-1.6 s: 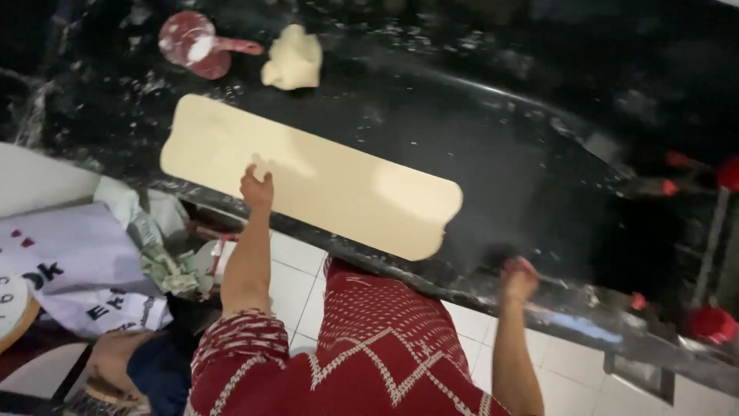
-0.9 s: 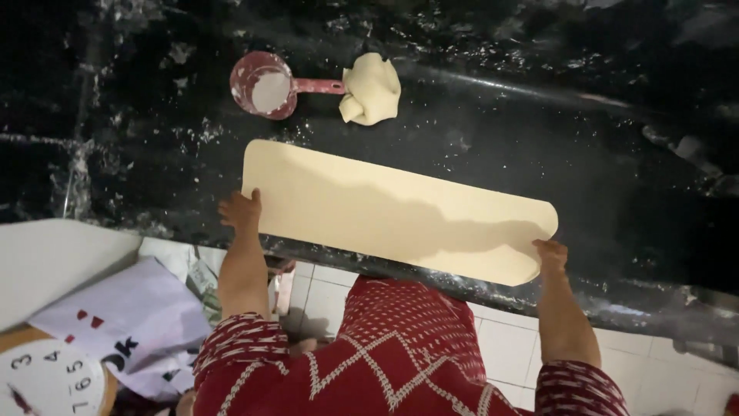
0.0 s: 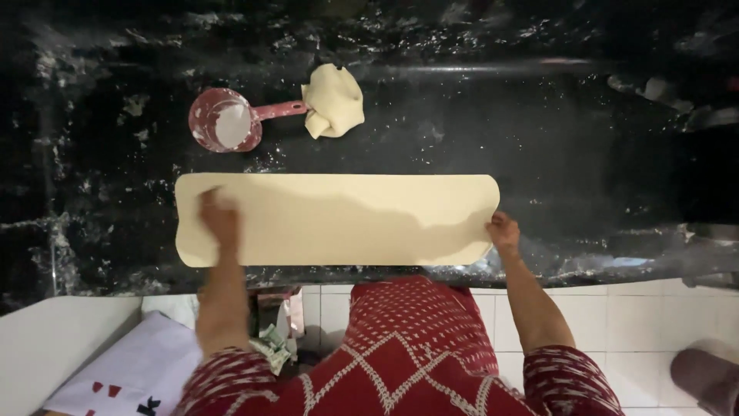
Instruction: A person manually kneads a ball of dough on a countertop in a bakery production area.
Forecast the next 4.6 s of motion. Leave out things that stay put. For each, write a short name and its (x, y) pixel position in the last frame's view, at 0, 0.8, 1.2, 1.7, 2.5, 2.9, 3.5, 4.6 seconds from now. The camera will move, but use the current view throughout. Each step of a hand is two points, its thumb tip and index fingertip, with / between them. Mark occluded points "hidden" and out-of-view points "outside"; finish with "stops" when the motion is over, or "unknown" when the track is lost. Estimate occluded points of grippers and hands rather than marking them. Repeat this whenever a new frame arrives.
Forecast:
ball of pale dough: (334, 101) (346, 97) (487, 123) (589, 159) (574, 158) (582, 203) (580, 190) (576, 157)
long flat dough sheet: (336, 220) (314, 217) stops
left hand: (226, 196)/(215, 185) (357, 102)/(321, 89) (493, 129)/(472, 104) (598, 170)/(593, 133) (571, 134)/(562, 137) (581, 190)/(575, 191) (614, 204)/(599, 175) (568, 149)/(566, 139)
right hand: (487, 224)/(491, 213) (578, 327)/(575, 324) (622, 225)/(620, 216) (604, 168)/(609, 149) (584, 135)/(576, 133) (586, 184)/(582, 185) (574, 167)/(567, 181) (580, 130)/(575, 136)

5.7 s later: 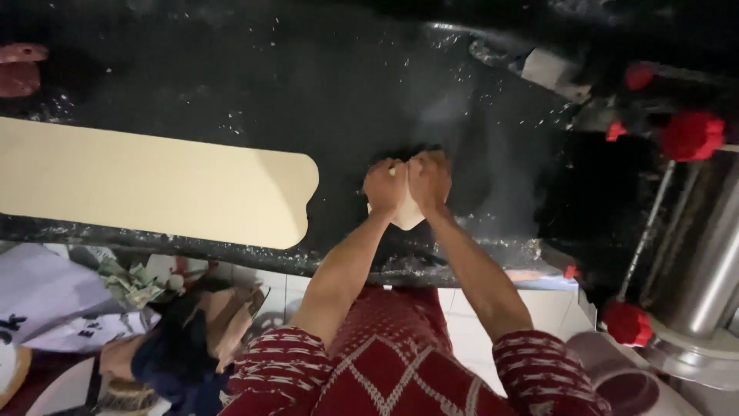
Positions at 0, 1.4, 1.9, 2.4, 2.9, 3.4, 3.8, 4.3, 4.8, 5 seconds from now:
ball of pale dough: (405, 196) (368, 211) (367, 192) (386, 193) (377, 189) (365, 167) (370, 147) (370, 171) (383, 140) (388, 129)
left hand: (396, 161)/(398, 169) (350, 199)/(356, 187) (339, 170)/(348, 176) (351, 167)/(349, 155) (367, 157)/(355, 147) (340, 145)/(351, 152) (334, 118)/(345, 131) (355, 163)/(354, 135) (368, 116)/(369, 118) (362, 101)/(366, 113)
right hand: (415, 156)/(414, 162) (357, 221)/(378, 193) (361, 174)/(383, 165) (350, 191)/(369, 183) (389, 182)/(398, 173) (381, 157)/(377, 155) (389, 119)/(388, 126) (363, 177)/(385, 152) (395, 112)/(395, 106) (400, 88)/(403, 98)

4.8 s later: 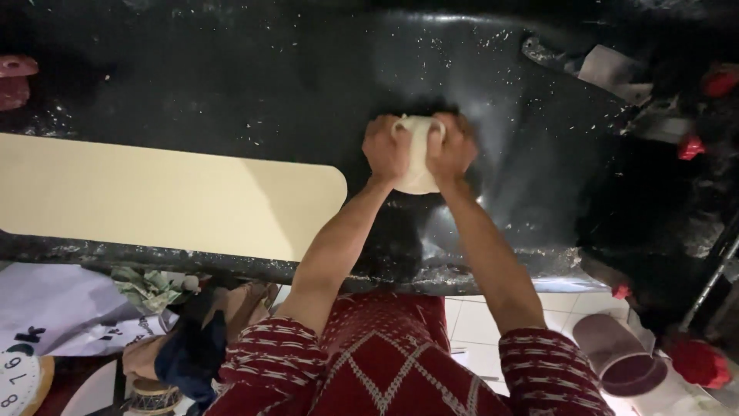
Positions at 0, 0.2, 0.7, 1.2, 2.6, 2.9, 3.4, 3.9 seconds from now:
ball of pale dough: (418, 154) (423, 140) (403, 191) (388, 206) (436, 182) (444, 198) (437, 180) (430, 165)
left hand: (400, 126)/(400, 128) (395, 111)/(397, 122) (372, 173)/(374, 160) (376, 189)/(377, 175) (435, 189)/(432, 178) (450, 190)/(431, 162) (422, 171)/(420, 164) (404, 154)/(412, 153)
right hand: (434, 125)/(434, 117) (438, 96)/(440, 104) (387, 218)/(389, 191) (380, 205)/(409, 180) (473, 162)/(462, 153) (458, 179)/(474, 160) (451, 159)/(457, 140) (438, 133)/(443, 119)

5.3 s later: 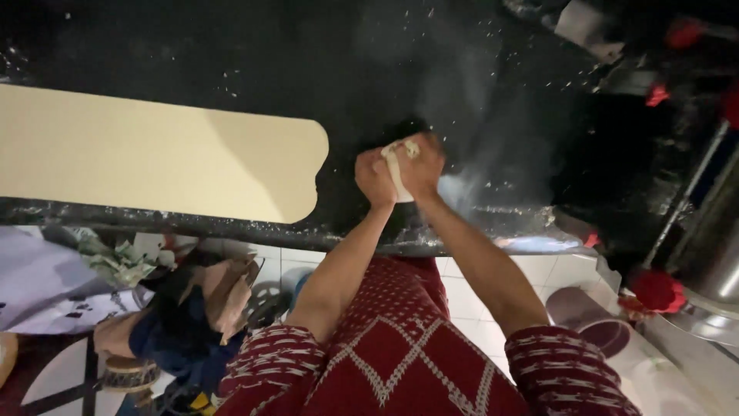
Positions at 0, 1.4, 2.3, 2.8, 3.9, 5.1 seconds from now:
ball of pale dough: (400, 170) (395, 139) (397, 144) (403, 125) (391, 158) (393, 131)
left hand: (378, 160)/(386, 156) (378, 119)/(380, 119) (368, 133)/(349, 112) (383, 104)/(385, 108) (384, 119)/(367, 113) (359, 107)/(367, 109)
right hand: (398, 146)/(405, 145) (421, 105)/(415, 97) (402, 142)/(426, 122) (416, 104)/(423, 88) (386, 159)/(386, 157) (412, 92)/(409, 93)

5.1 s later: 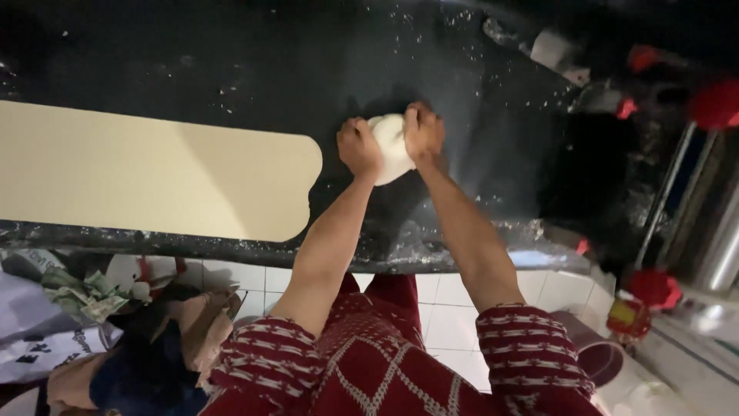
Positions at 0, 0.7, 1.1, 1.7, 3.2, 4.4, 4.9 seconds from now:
ball of pale dough: (391, 147) (370, 188) (377, 172) (383, 151) (424, 146) (424, 147) (423, 129)
left hand: (359, 123)/(367, 126) (352, 155)/(355, 150) (356, 147)/(361, 144) (358, 121)/(361, 124) (406, 123)/(406, 123) (429, 144)/(412, 109) (415, 102)/(408, 101)
right hand: (410, 109)/(406, 111) (373, 175)/(364, 161) (390, 147)/(389, 141) (410, 113)/(407, 119) (425, 116)/(429, 121) (441, 150)/(449, 134) (438, 103)/(443, 90)

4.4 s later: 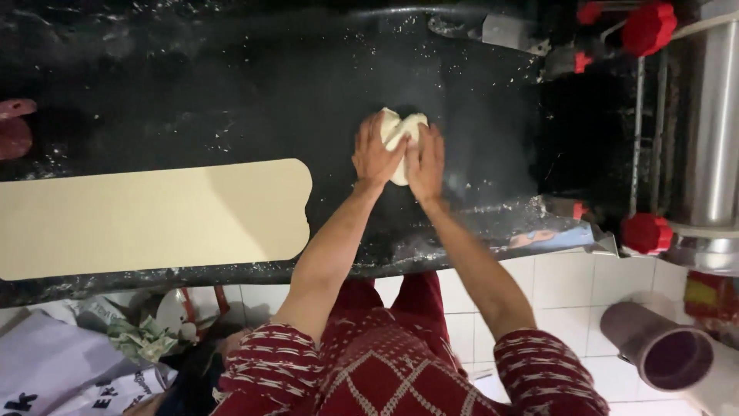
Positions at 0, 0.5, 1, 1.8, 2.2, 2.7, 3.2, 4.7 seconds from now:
ball of pale dough: (402, 143) (400, 128) (394, 131) (404, 171) (404, 166) (392, 187) (397, 178) (398, 169)
left hand: (408, 141)/(384, 112) (389, 106)/(383, 107) (379, 95)/(375, 109) (399, 155)/(391, 148) (388, 135)/(386, 143) (377, 184)/(368, 169) (397, 165)/(395, 148) (392, 168)/(390, 148)
right hand: (415, 141)/(421, 125) (408, 101)/(410, 89) (403, 90)/(405, 90) (410, 149)/(423, 148) (420, 138)/(423, 143) (410, 166)/(415, 156) (405, 161)/(411, 151) (405, 150)/(411, 142)

